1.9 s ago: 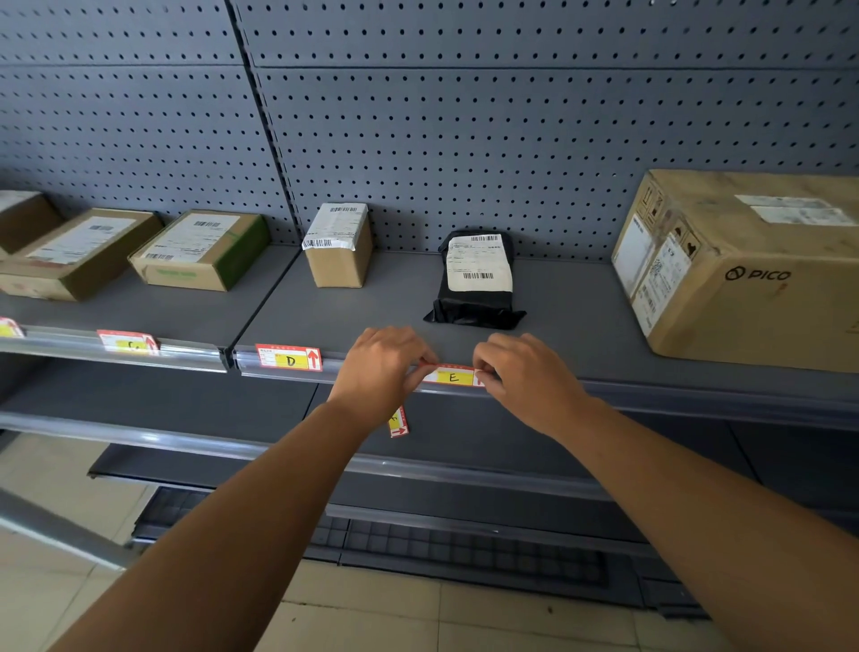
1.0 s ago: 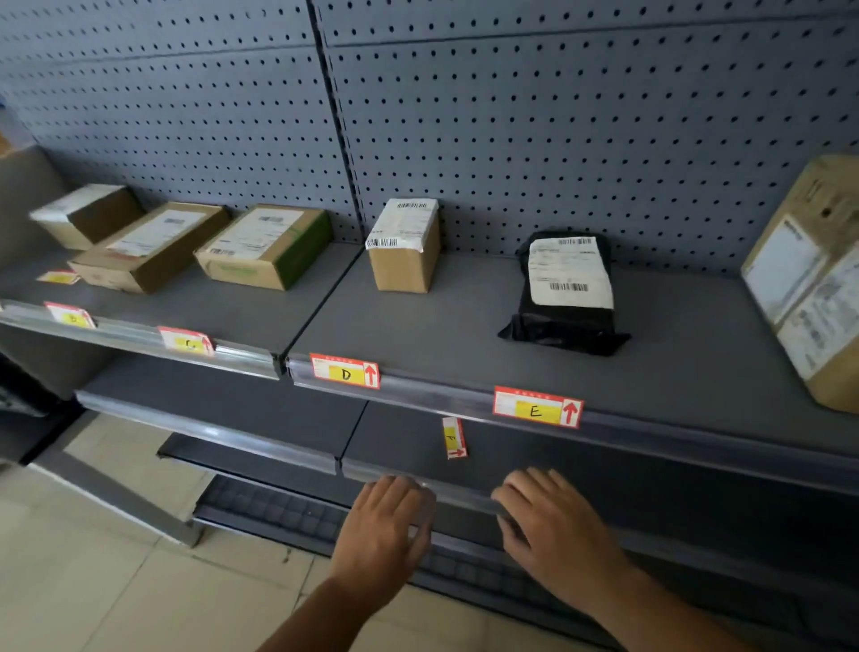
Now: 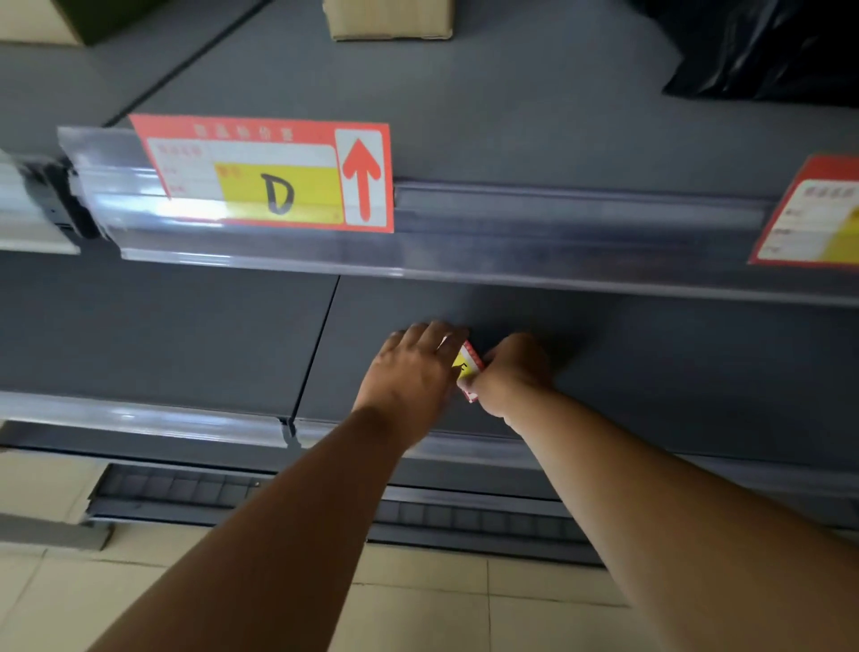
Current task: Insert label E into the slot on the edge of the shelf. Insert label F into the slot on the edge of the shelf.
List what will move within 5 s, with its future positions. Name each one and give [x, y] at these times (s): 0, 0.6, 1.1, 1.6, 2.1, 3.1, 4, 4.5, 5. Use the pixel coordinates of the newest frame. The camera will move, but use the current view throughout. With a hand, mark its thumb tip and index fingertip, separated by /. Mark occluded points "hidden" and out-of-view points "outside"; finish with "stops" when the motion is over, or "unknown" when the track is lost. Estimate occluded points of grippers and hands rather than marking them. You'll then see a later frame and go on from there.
red and yellow label F: [467, 367] [507, 409] outside hidden hidden outside outside outside outside
left hand: [450, 369]/[463, 325] [462, 407]/[478, 403] [817, 606]/[836, 608] unknown
right hand: [455, 383]/[481, 366] [530, 406]/[530, 413] outside unknown

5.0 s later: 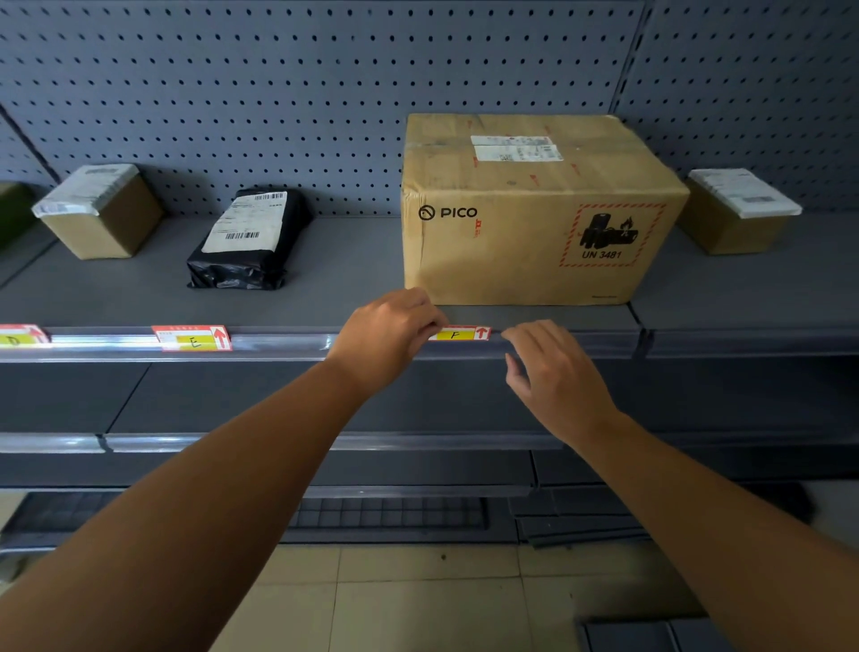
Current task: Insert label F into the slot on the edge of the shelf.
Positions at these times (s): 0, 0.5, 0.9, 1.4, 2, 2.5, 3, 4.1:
red and yellow label F: [455, 333] [457, 327] [453, 343] [461, 335] [461, 344] [438, 323] [462, 315] [500, 357]
left hand: [437, 322]/[441, 322] [437, 321]/[441, 320] [434, 337]/[437, 337] [441, 327]/[444, 327] [435, 329]/[443, 337] [411, 314]/[412, 317] [434, 314]/[437, 313] [477, 355]/[478, 352]
right hand: [518, 356]/[516, 339] [507, 366]/[504, 344] [512, 383]/[503, 361] [509, 370]/[505, 344] [486, 340]/[493, 328] [502, 363]/[503, 335] [503, 358]/[505, 340] [614, 356]/[627, 350]

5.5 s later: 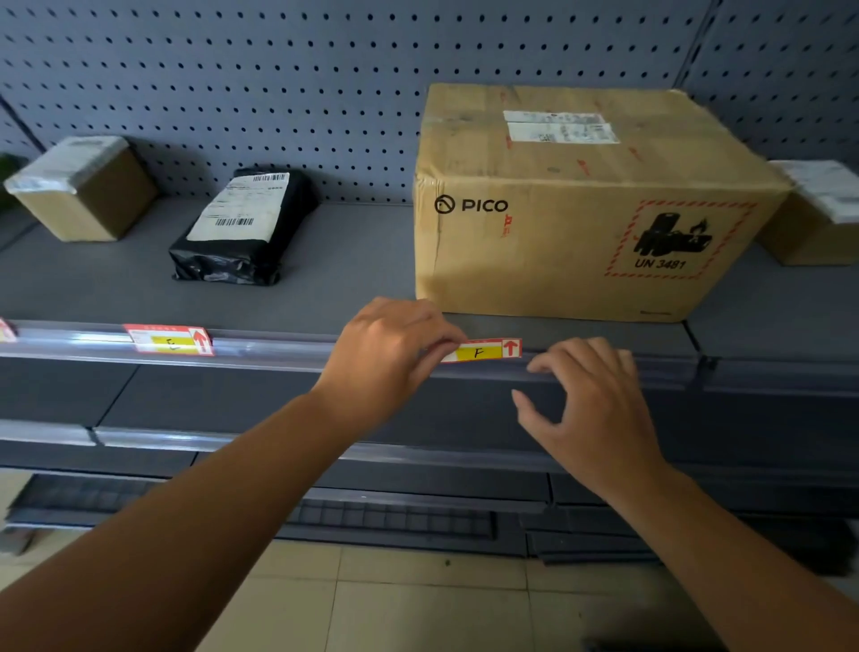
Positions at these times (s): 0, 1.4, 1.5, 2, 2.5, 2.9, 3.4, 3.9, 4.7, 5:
left hand: [453, 338]/[459, 338] [450, 347]/[458, 345] [447, 346]/[458, 345] [438, 345]/[449, 341] [432, 349]/[443, 341] [439, 348]/[445, 342] [438, 345]/[448, 338] [440, 341]/[439, 320] outside outside
right hand: [520, 394]/[537, 375] [509, 348]/[514, 352] [510, 352]/[515, 356] [503, 347]/[508, 351] [502, 352]/[507, 350] [501, 354]/[508, 352] [498, 357]/[507, 349] [491, 353]/[500, 323] outside outside

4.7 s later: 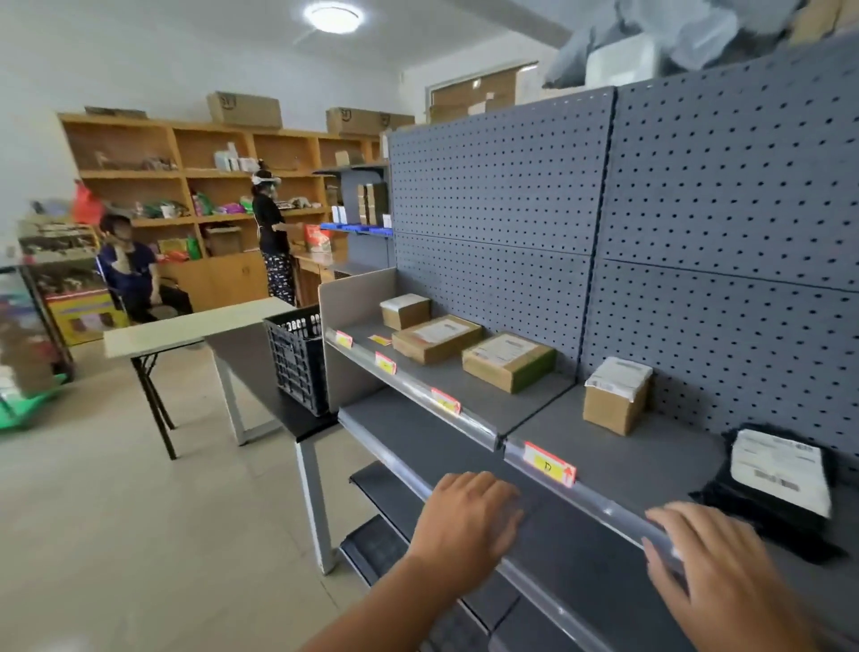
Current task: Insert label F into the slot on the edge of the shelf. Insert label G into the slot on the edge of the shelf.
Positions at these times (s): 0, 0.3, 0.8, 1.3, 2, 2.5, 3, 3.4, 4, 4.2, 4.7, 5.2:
red and yellow label G: [380, 340] [380, 340] [380, 340] [380, 340] [378, 339] [374, 323] [390, 326] [404, 369] [393, 488] [412, 529] outside outside
left hand: [523, 515]/[520, 503] [332, 426]/[338, 415] [324, 350]/[328, 350] [354, 309]/[356, 313] [377, 339]/[383, 331] [374, 323]/[375, 322] [393, 325]/[393, 324] [407, 362]/[410, 361] [403, 469]/[403, 468] [420, 508]/[420, 507] outside outside
right hand: [659, 540]/[662, 525] [415, 427]/[423, 419] [360, 352]/[363, 348] [369, 320]/[374, 324] [379, 338]/[391, 333] [380, 317]/[381, 320] [395, 320]/[395, 322] [405, 365]/[405, 369] [383, 485]/[380, 491] [406, 528]/[400, 535] outside outside

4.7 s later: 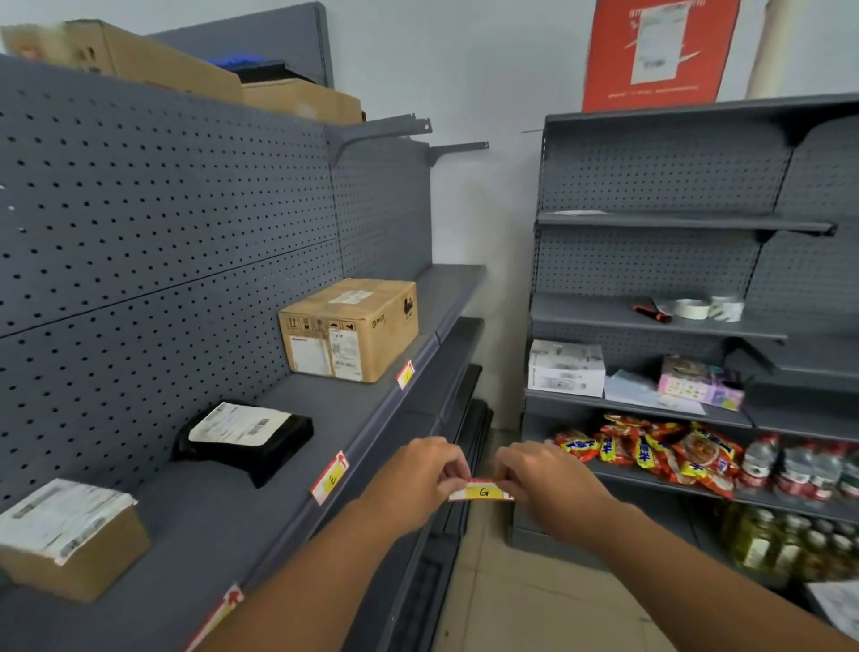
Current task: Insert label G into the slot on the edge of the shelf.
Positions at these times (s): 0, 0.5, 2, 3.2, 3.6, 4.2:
red and yellow label G: [482, 492] [489, 391] [464, 308] [454, 308] stops
left hand: [468, 483]/[469, 479] [478, 388]/[480, 385] [458, 309]/[457, 309] [450, 307]/[448, 308] stops
right hand: [494, 479]/[499, 482] [497, 382]/[501, 382] [467, 303]/[468, 302] [454, 303]/[455, 304] [456, 304]/[455, 304] [464, 309]/[458, 305]

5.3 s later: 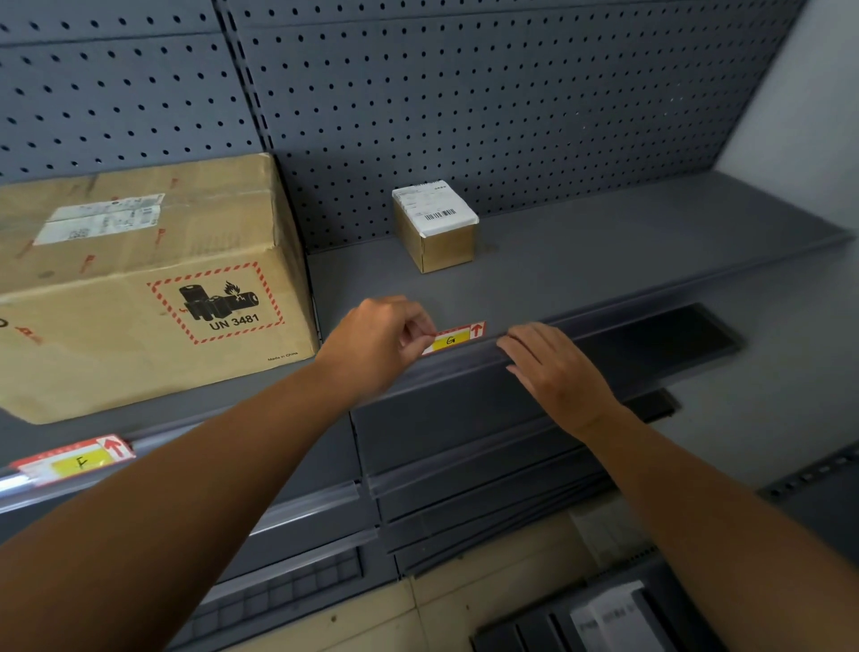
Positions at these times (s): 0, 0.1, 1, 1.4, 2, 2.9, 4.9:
red and yellow label G: [451, 339] [446, 345] [471, 351] [468, 352] [472, 348] [473, 349] hidden
left hand: [430, 338]/[431, 337] [426, 345]/[426, 344] [452, 345]/[454, 345] [450, 343]/[453, 341] [454, 341]/[454, 338] [457, 342]/[455, 339] outside
right hand: [518, 362]/[511, 337] [516, 356]/[511, 336] [501, 361]/[511, 336] [497, 336]/[502, 337] [497, 335]/[500, 334] [503, 342]/[506, 336] [20, 507]/[68, 470]

